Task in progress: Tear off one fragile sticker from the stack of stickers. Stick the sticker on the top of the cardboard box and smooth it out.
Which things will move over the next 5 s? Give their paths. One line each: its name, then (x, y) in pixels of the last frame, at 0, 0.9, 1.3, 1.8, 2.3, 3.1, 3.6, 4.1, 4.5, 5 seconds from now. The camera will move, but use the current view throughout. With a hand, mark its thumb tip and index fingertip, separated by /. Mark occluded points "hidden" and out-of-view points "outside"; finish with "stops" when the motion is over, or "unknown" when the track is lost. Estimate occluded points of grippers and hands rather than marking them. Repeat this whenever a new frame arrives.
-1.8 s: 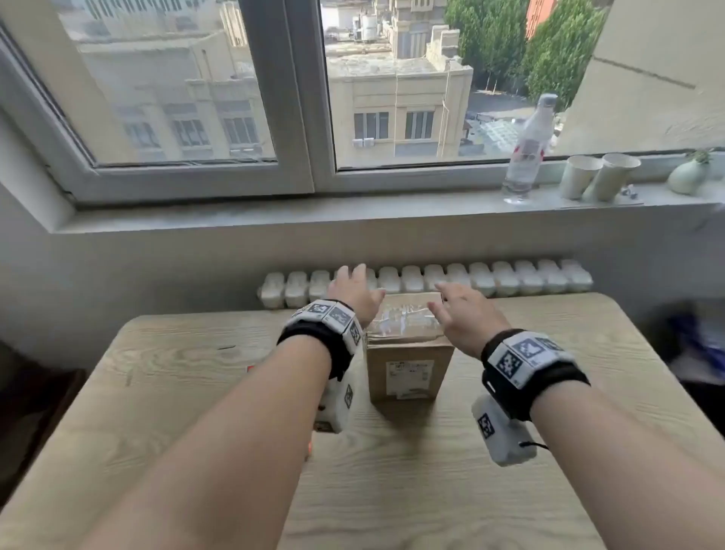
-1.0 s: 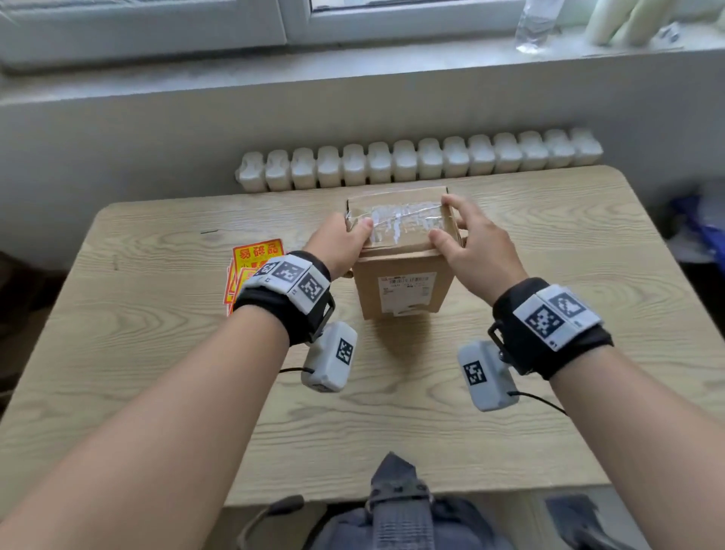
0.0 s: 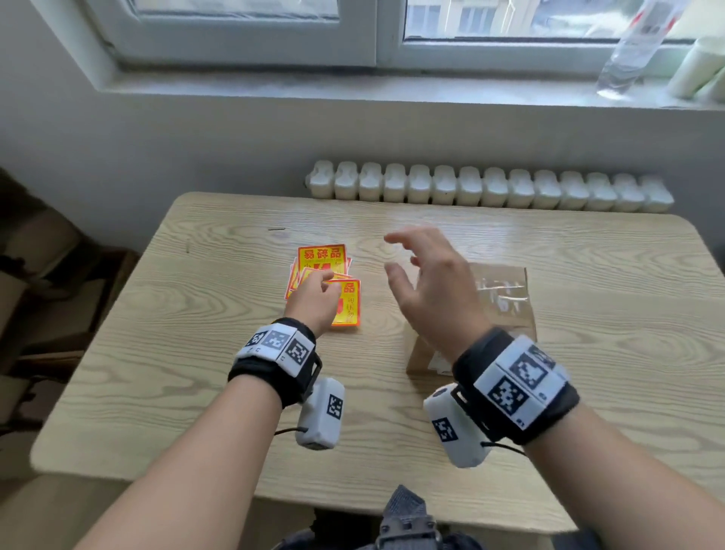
yellow and red fragile sticker: (341, 303) (334, 302) (315, 308) (320, 313) (339, 317) (328, 313) (325, 310) (325, 300) (342, 273) (452, 253)
white sticker backing paper: hidden hidden hidden hidden hidden (304, 284) (303, 346) (308, 335) stops
left hand: (337, 281)/(335, 273) (324, 278)/(314, 279) (307, 290)/(296, 288) (285, 265)/(283, 277) (305, 263)/(302, 272) (316, 268)/(317, 266) (271, 333)/(282, 321) (302, 293)/(300, 285) (311, 264)/(305, 263) (413, 270)/(400, 247)
right hand: (389, 262)/(385, 237) (344, 314)/(351, 295) (316, 287)/(316, 257) (302, 268)/(298, 265) (313, 266)/(302, 259) (330, 274)/(329, 273) (337, 280)/(329, 277) (335, 260)/(325, 242) (371, 255)/(366, 204) (515, 250)/(520, 266)

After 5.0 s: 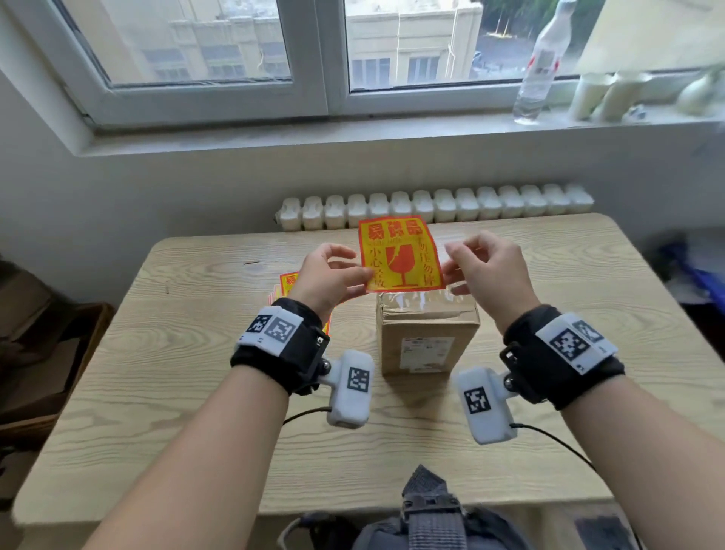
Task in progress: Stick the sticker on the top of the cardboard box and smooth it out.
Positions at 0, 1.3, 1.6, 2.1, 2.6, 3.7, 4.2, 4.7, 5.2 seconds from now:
cardboard box: (426, 329) (426, 329) (426, 329) (426, 329) (426, 329) (426, 316) (415, 248) stops
yellow and red fragile sticker: (400, 255) (427, 290) (425, 288) (420, 297) (422, 298) (421, 288) (414, 229) (413, 222) (415, 219)
left hand: (372, 274)/(359, 257) (412, 317)/(383, 303) (433, 289)/(375, 249) (415, 260)/(386, 269) (393, 253)/(389, 275) (392, 281)/(400, 294) (391, 223)/(397, 236) (391, 216)/(395, 230) (384, 217)/(370, 226)
right hand: (448, 246)/(453, 258) (440, 316)/(462, 305) (427, 285)/(465, 260) (432, 259)/(448, 280) (449, 251)/(447, 279) (450, 281)/(448, 288) (439, 222)/(436, 233) (438, 216)/(437, 229) (440, 223)/(454, 214)

